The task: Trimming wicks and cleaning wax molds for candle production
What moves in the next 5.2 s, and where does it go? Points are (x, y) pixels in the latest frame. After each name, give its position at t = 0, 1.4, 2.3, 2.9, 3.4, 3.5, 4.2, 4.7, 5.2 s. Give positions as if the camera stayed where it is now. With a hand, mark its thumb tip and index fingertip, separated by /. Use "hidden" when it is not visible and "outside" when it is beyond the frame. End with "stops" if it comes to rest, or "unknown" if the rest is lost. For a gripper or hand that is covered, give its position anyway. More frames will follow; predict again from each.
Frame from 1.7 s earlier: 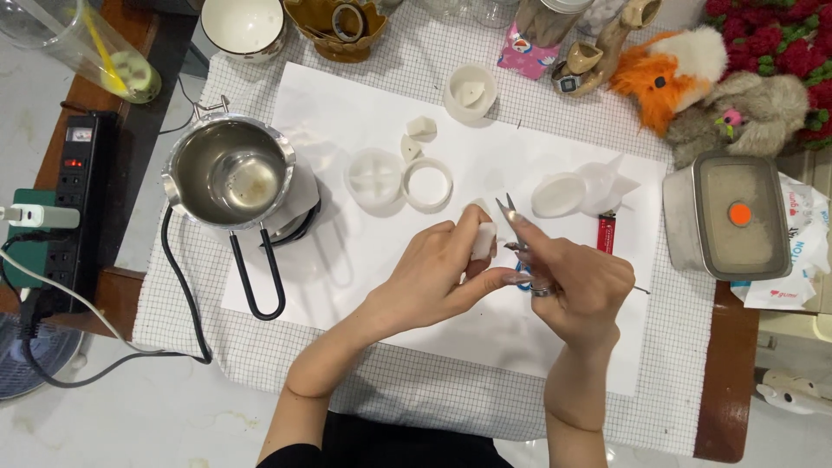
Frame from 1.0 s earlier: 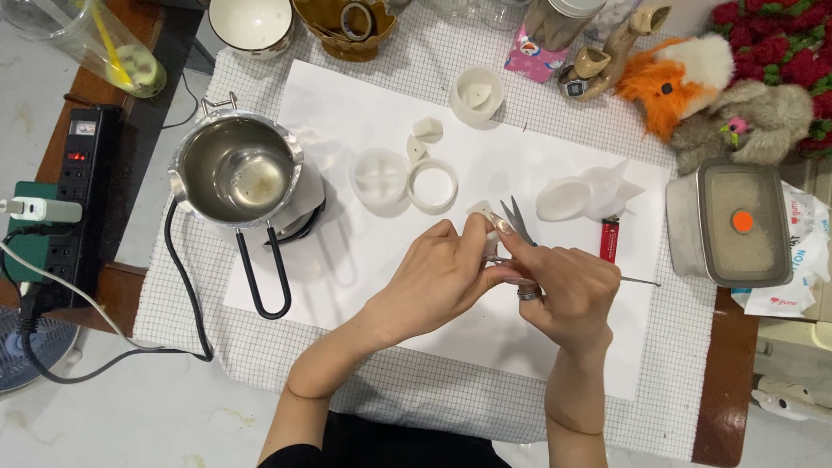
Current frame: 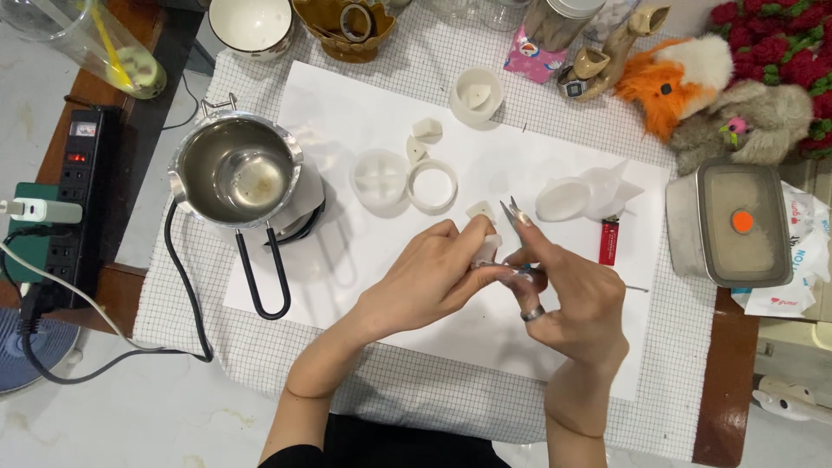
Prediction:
white faceted wax piece: (487, 248) (475, 252) (470, 245) (472, 243) (481, 242) (481, 242) (478, 238) (477, 235) (466, 225)
thin metal carving tool: (515, 269) (527, 271) (521, 270) (527, 270) (530, 261) (531, 259) (531, 258) (530, 254) (527, 237)
left hand: (511, 271)/(489, 252) (510, 268)/(520, 201) (499, 270)/(477, 246) (512, 285)/(479, 241) (510, 259)/(485, 247) (511, 257)/(486, 252) (511, 258)/(484, 243) (506, 249)/(479, 251) (504, 219)/(470, 243)
right hand: (507, 274)/(517, 228) (537, 264)/(538, 259) (536, 266)/(536, 258) (587, 266)/(543, 259) (539, 255)/(541, 257) (538, 253)/(541, 255) (540, 254)/(541, 257) (538, 247)/(540, 247) (531, 230)/(534, 222)

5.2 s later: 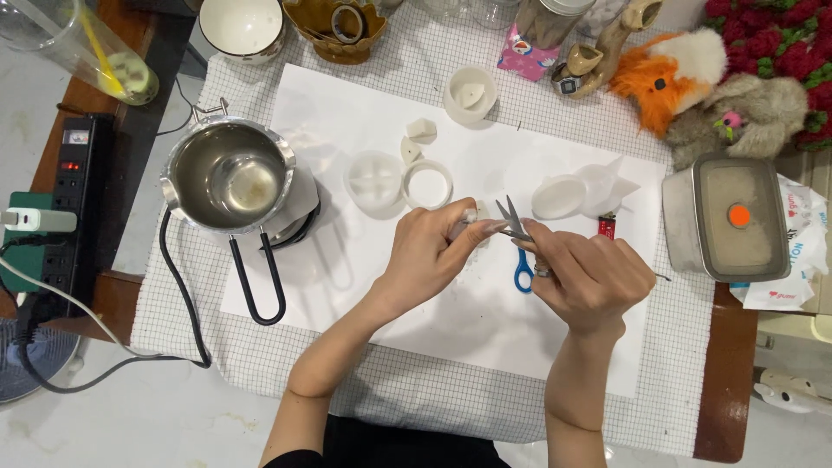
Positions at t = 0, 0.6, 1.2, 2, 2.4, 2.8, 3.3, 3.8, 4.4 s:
white faceted wax piece: (460, 227) (440, 229) (450, 226) (463, 221) (470, 231) (471, 237) (474, 240) stops
thin metal carving tool: (523, 238) (524, 234) (511, 253) (535, 246) (501, 262) (488, 270) (485, 272) (488, 271) (501, 257)
left hand: (498, 220)/(465, 245) (487, 240)/(435, 255) (494, 262)/(479, 268) (463, 202)/(470, 245) (465, 211)/(484, 221) (466, 215)/(472, 241) (469, 219)/(479, 239) stops
right hand: (526, 231)/(529, 222) (534, 232)/(536, 226) (489, 246)/(506, 243) (529, 247)/(525, 243) (508, 265)/(506, 224) (490, 269)/(491, 223) (493, 268)/(489, 220) (498, 265)/(486, 227) (508, 256)/(491, 223)

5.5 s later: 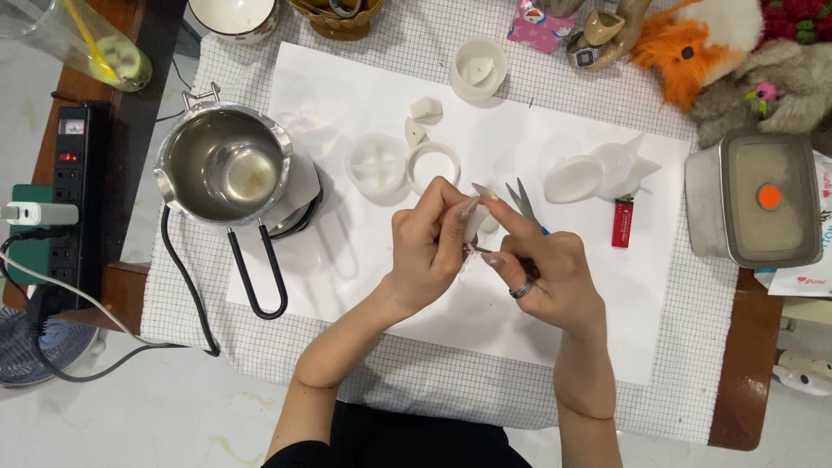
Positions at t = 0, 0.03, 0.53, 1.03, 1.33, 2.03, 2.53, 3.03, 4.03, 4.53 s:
white faceted wax piece: (473, 222) (474, 222) (477, 243) (481, 240) (485, 246) (480, 240) (480, 227) (470, 228) stops
thin metal carving tool: (485, 252) (484, 252) (489, 265) (491, 262) (507, 251) (496, 252) (501, 242) (478, 252) (479, 250) (500, 243)
left hand: (465, 203)/(473, 224) (465, 202)/(472, 223) (467, 222)/(474, 240) (471, 220)/(476, 237) (475, 228)/(480, 246) (473, 224)/(478, 242) (469, 210)/(475, 228) (461, 209)/(468, 227) (454, 207)/(461, 228) (461, 210)/(468, 232)
right hand: (495, 244)/(487, 198) (494, 246)/(486, 198) (496, 260)/(490, 222) (498, 258)/(487, 214) (513, 251)/(499, 221) (509, 249)/(496, 220) (507, 239)/(490, 206) (488, 248)/(484, 205) (490, 247)/(482, 203) (506, 238)/(486, 209)

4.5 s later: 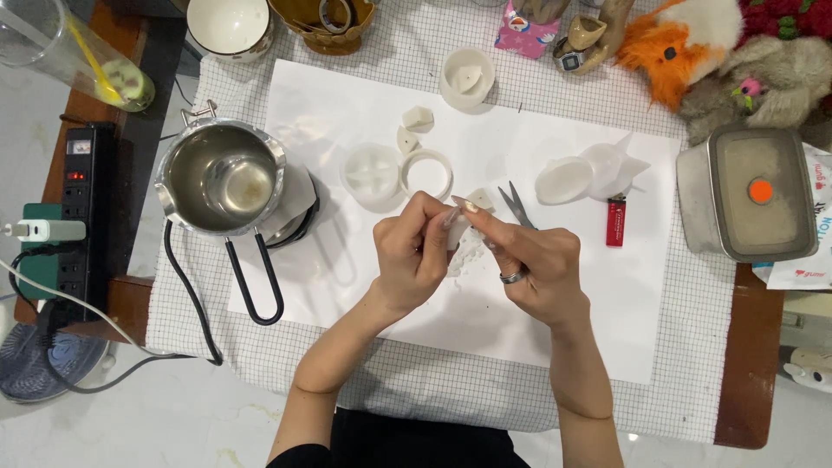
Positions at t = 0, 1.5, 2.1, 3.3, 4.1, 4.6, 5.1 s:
thin metal carving tool: (487, 242) (476, 240) (467, 243) (472, 248) (476, 242) (477, 240) (499, 237)
left hand: (447, 211)/(456, 232) (450, 215)/(458, 233) (436, 201)/(446, 223) (449, 217)/(456, 233) (450, 213)/(456, 234) (451, 212)/(458, 234) (476, 228)/(478, 203)
right hand: (493, 237)/(472, 210) (483, 241)/(473, 207) (480, 238)/(474, 192) (478, 249)/(471, 206) (478, 243)/(466, 204) (476, 239)/(463, 203) (491, 233)/(493, 191)

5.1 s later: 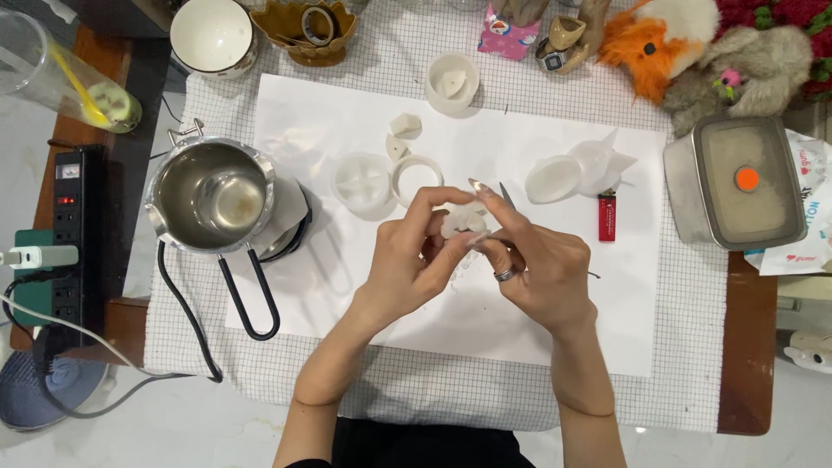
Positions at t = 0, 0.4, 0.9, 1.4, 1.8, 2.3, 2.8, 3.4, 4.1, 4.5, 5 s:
white faceted wax piece: (460, 225) (469, 228) (455, 225) (437, 216) (421, 209) (432, 217) (443, 217) (451, 228) (459, 241) (437, 240) (420, 263)
thin metal carving tool: (491, 239) (499, 246) (495, 235) (495, 236) (506, 234) (500, 243) (526, 234) (506, 247) (489, 257) (466, 269) (440, 284)
left hand: (468, 232)/(468, 207) (470, 232)/(469, 234) (473, 230)/(450, 231) (479, 231)/(450, 244) (470, 229)/(435, 224) (477, 240)/(448, 223) (476, 236)/(459, 223) (477, 253)/(501, 239) (449, 219)/(465, 250) (422, 214)/(440, 253) (404, 239)/(427, 271)
right hand: (483, 236)/(483, 194) (486, 251)/(479, 205) (491, 230)/(491, 241) (495, 229)/(497, 246) (519, 230)/(512, 234) (505, 242)/(506, 244) (540, 234)/(534, 237) (514, 248)/(512, 201) (497, 258)/(490, 216) (473, 266)/(457, 234) (445, 283)/(430, 249)

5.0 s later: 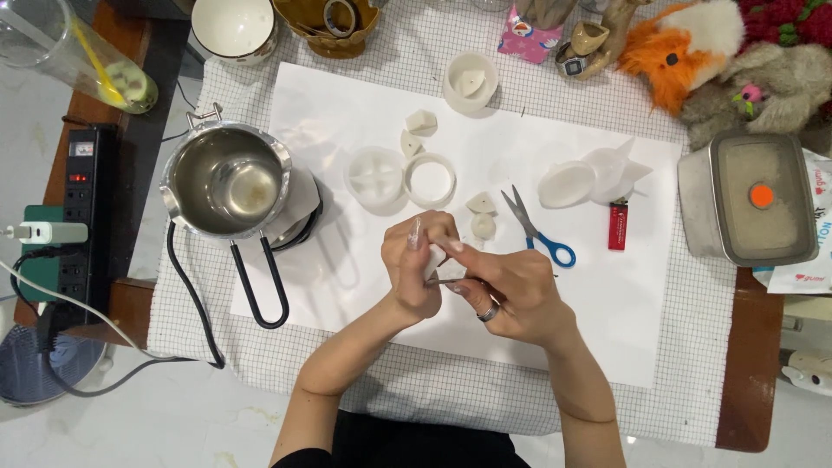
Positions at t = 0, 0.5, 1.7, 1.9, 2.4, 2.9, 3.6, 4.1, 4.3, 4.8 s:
white faceted wax piece: (434, 259) (431, 259) (483, 263) (482, 262) hidden hidden (493, 252) (485, 269) stops
thin metal carving tool: (452, 281) (445, 271) (503, 274) (499, 271) (498, 274) (506, 266) (514, 267) (505, 292) (496, 297) (500, 292)
left hand: (421, 233)/(440, 267) (417, 259)/(447, 266) (513, 288)/(489, 245) (510, 287)/(491, 246) (516, 294)/(501, 262) (520, 280)/(487, 264) (488, 264)/(490, 257) (486, 249)/(482, 289) (483, 251)/(497, 287) (484, 251)/(472, 290)
right hand: (457, 280)/(445, 245) (459, 273)/(442, 251) (506, 274)/(488, 250) (510, 272)/(489, 251) (531, 270)/(497, 260) (525, 263)/(502, 255) (525, 265)/(507, 241) (509, 286)/(499, 246) (502, 292)/(492, 252) (506, 289)/(496, 253)

